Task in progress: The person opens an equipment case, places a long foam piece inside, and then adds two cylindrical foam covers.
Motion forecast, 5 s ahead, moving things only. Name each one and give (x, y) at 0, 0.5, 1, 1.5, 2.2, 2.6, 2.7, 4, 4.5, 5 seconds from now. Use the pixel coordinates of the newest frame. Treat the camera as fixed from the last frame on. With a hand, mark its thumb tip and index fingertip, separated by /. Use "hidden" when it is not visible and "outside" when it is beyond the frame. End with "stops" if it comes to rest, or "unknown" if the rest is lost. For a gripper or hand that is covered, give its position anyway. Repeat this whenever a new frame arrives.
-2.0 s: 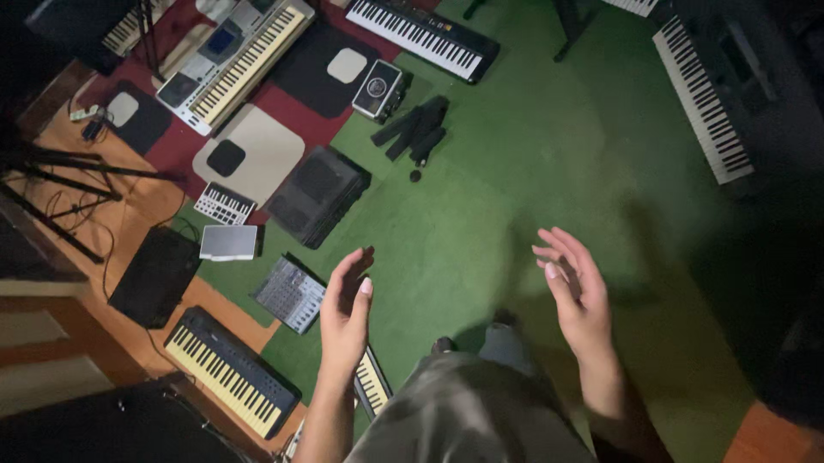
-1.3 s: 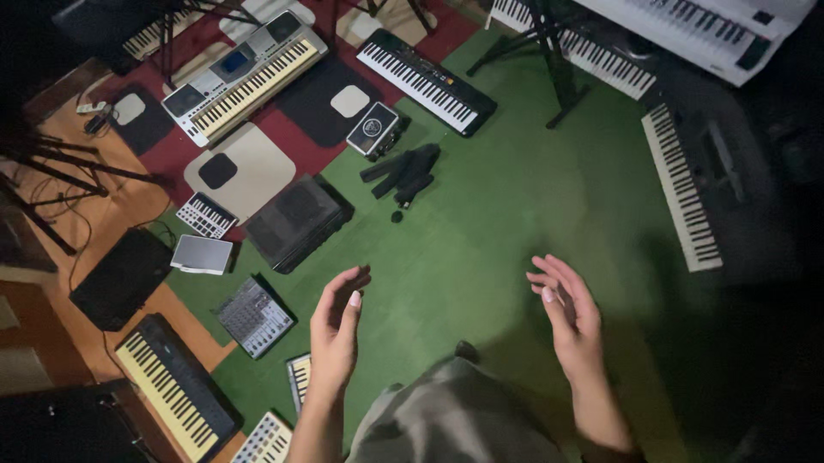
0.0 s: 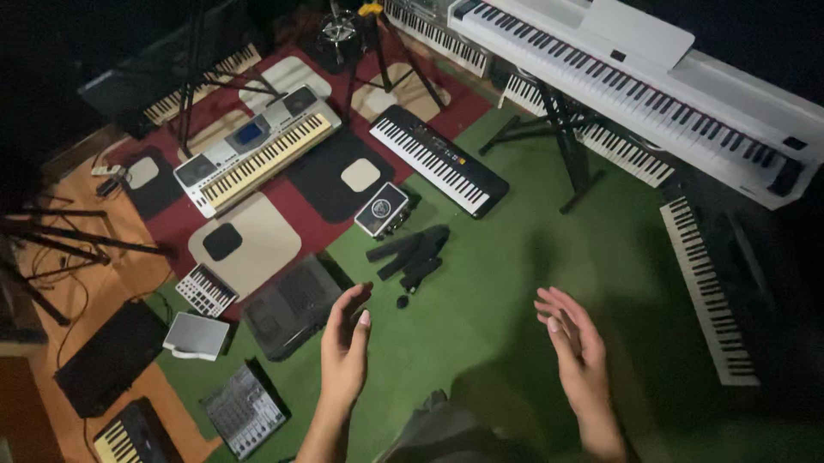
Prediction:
long dark gray foam piece: (409, 248) (409, 248) (409, 248) (409, 248) (409, 248) (409, 248) (409, 248) (441, 235) (444, 234) (448, 244)
left hand: (366, 316)/(362, 288) (396, 251)/(376, 226) (426, 224)/(402, 204) (417, 196)/(394, 178) (394, 156)/(378, 143) (399, 152)/(386, 147) (400, 155)/(387, 152) (408, 234)/(394, 233) (415, 229)/(392, 226) (409, 238)/(399, 248)
right hand: (552, 319)/(552, 290) (537, 239)/(544, 209) (558, 172)/(555, 144) (539, 138)/(536, 113) (514, 115)/(513, 95) (510, 115)/(508, 103) (505, 118)/(503, 106) (473, 204)/(482, 198) (474, 210)/(475, 203) (467, 209)/(477, 209)

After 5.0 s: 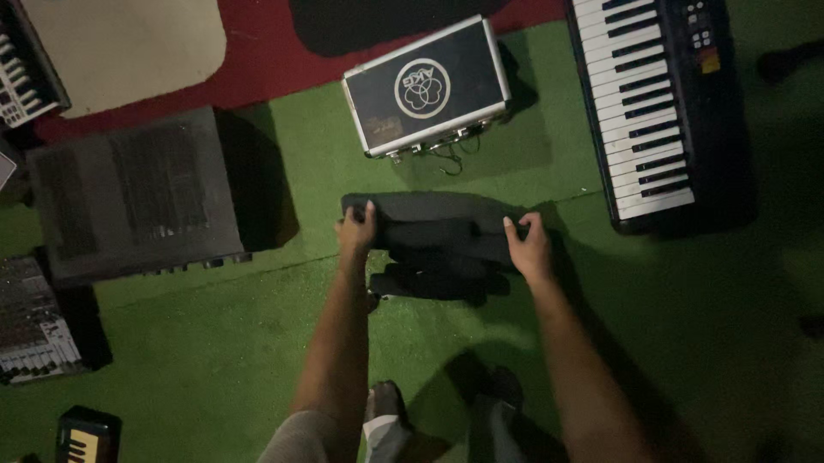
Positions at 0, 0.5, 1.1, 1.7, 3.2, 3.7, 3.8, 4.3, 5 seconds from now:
long dark gray foam piece: (440, 225) (439, 234) (444, 274) outside hidden hidden hidden outside outside
left hand: (373, 206)/(349, 207) (361, 212)/(358, 213) (310, 258)/(304, 248) outside unknown
right hand: (507, 223)/(525, 222) (516, 224)/(523, 221) (565, 258)/(572, 250) outside unknown

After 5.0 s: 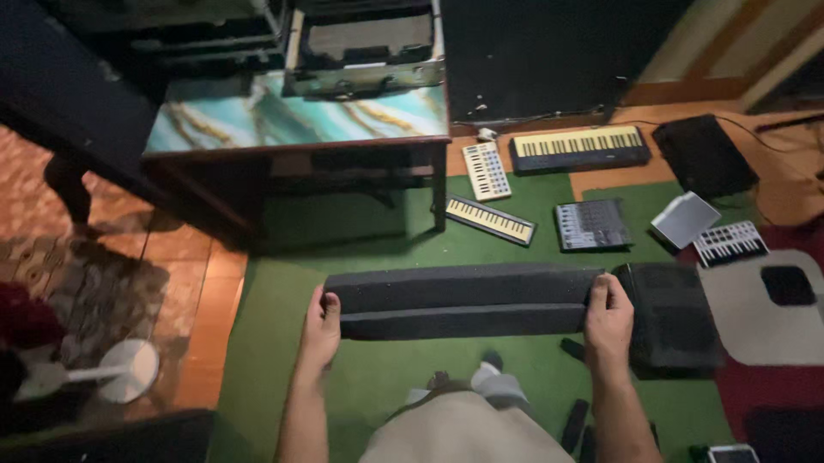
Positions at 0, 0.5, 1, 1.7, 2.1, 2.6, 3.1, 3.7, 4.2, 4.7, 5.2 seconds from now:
long dark gray foam piece: (463, 304) (427, 214) (397, 173) (328, 119) (304, 88) (316, 79) (313, 52) (304, 22) (314, 20) (316, 7) outside
left hand: (332, 297)/(336, 288) (292, 228)/(293, 225) (263, 195)/(274, 190) (202, 140)/(214, 146) (173, 92)/(188, 99) (192, 84)/(201, 102) (193, 55)/(201, 75) (199, 18)/(204, 26) (211, 25)/(224, 35) outside/(234, 8) outside
right hand: (601, 278)/(590, 282) (546, 175)/(538, 184) (500, 120)/(498, 118) (421, 72)/(421, 72) (398, 57)/(402, 55) (401, 44)/(404, 43) (395, 22)/(397, 22) (385, 4)/(386, 6) outside (395, 5)/(385, 9) (388, 14)/(383, 6)

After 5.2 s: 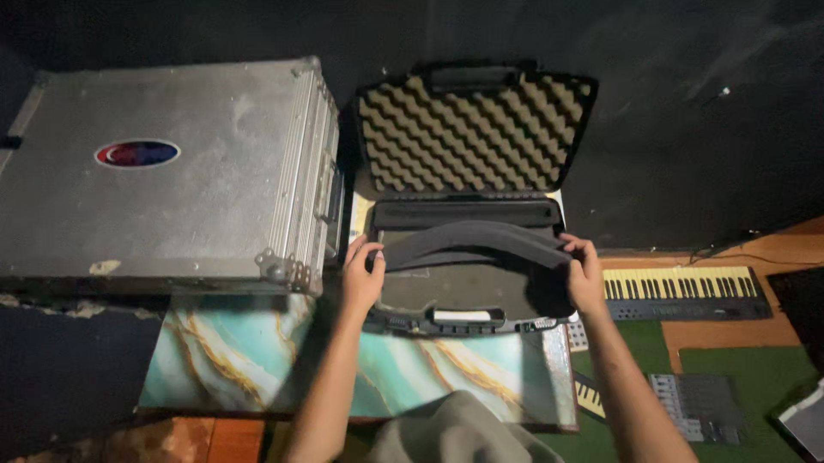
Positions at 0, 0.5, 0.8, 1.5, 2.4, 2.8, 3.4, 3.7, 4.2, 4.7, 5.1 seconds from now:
long dark gray foam piece: (474, 242) (472, 261) (466, 262) (464, 248) (458, 244) (457, 245) (458, 235) (455, 234) (455, 231) (451, 229) (444, 222)
left hand: (380, 254)/(379, 246) (390, 274)/(390, 257) (394, 274)/(392, 246) (393, 257)/(391, 241) (385, 248)/(385, 233) (388, 250)/(384, 232) (398, 251)/(400, 211) (399, 259)/(394, 211) (394, 232)/(379, 204) (384, 211)/(382, 201) (371, 194)/(372, 184)
right hand: (572, 261)/(566, 250) (561, 266)/(562, 254) (546, 278)/(545, 245) (542, 258)/(543, 236) (534, 248)/(535, 228) (529, 250)/(534, 222) (509, 258)/(516, 217) (510, 255)/(518, 213) (507, 237)/(516, 206) (514, 214)/(520, 201) (515, 186)/(522, 177)

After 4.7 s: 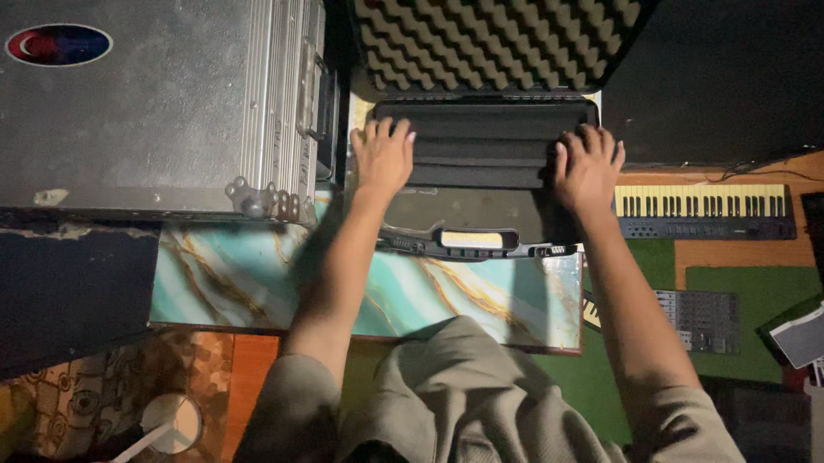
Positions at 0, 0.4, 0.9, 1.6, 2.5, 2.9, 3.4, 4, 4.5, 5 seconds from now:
long dark gray foam piece: (483, 162) (475, 145) (472, 118) (481, 106) (481, 102) (480, 107) (480, 93) stops
left hand: (408, 137)/(406, 124) (394, 114)/(396, 102) (420, 104)/(406, 80) (437, 131)/(442, 96) (425, 118)/(422, 87) (424, 114)/(415, 74) (413, 130)/(366, 62) (403, 134)/(379, 71) (387, 123)/(389, 74) (378, 126)/(376, 75)
right hand: (561, 148)/(570, 131) (567, 112)/(577, 100) (545, 104)/(564, 81) (541, 135)/(545, 105) (560, 128)/(569, 94) (542, 140)/(563, 99) (549, 146)/(577, 92) (554, 145)/(575, 92) (557, 139)/(580, 91) (560, 132)/(598, 84)

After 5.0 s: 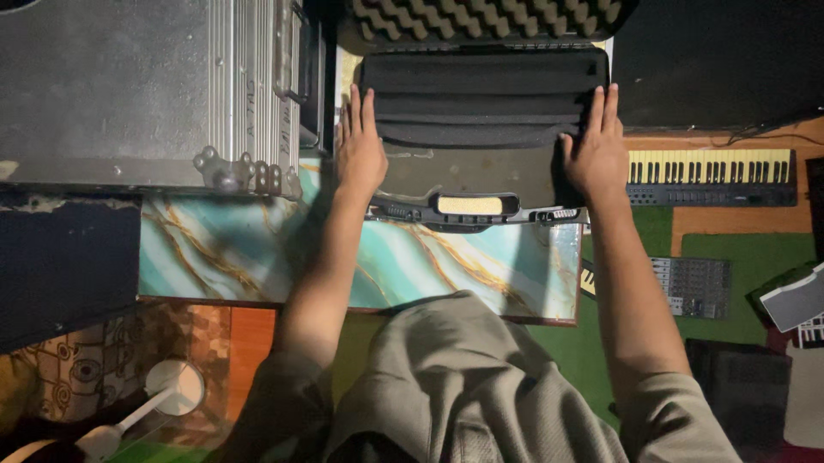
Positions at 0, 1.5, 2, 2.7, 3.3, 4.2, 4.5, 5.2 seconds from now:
long dark gray foam piece: (479, 120) (475, 117) (551, 134) (551, 134) (551, 134) (551, 134) (551, 134) hidden
left hand: (371, 142)/(366, 89) (402, 134)/(389, 91) (402, 147)/(384, 101) (459, 270)/(455, 230) (458, 242)/(461, 207) (486, 252)/(513, 235) (585, 380)/(617, 372) outside
right hand: (564, 138)/(605, 87) (542, 136)/(565, 89) (552, 144)/(581, 97) (647, 275)/(659, 227) (646, 285)/(669, 236) (599, 462)/(650, 459) outside outside

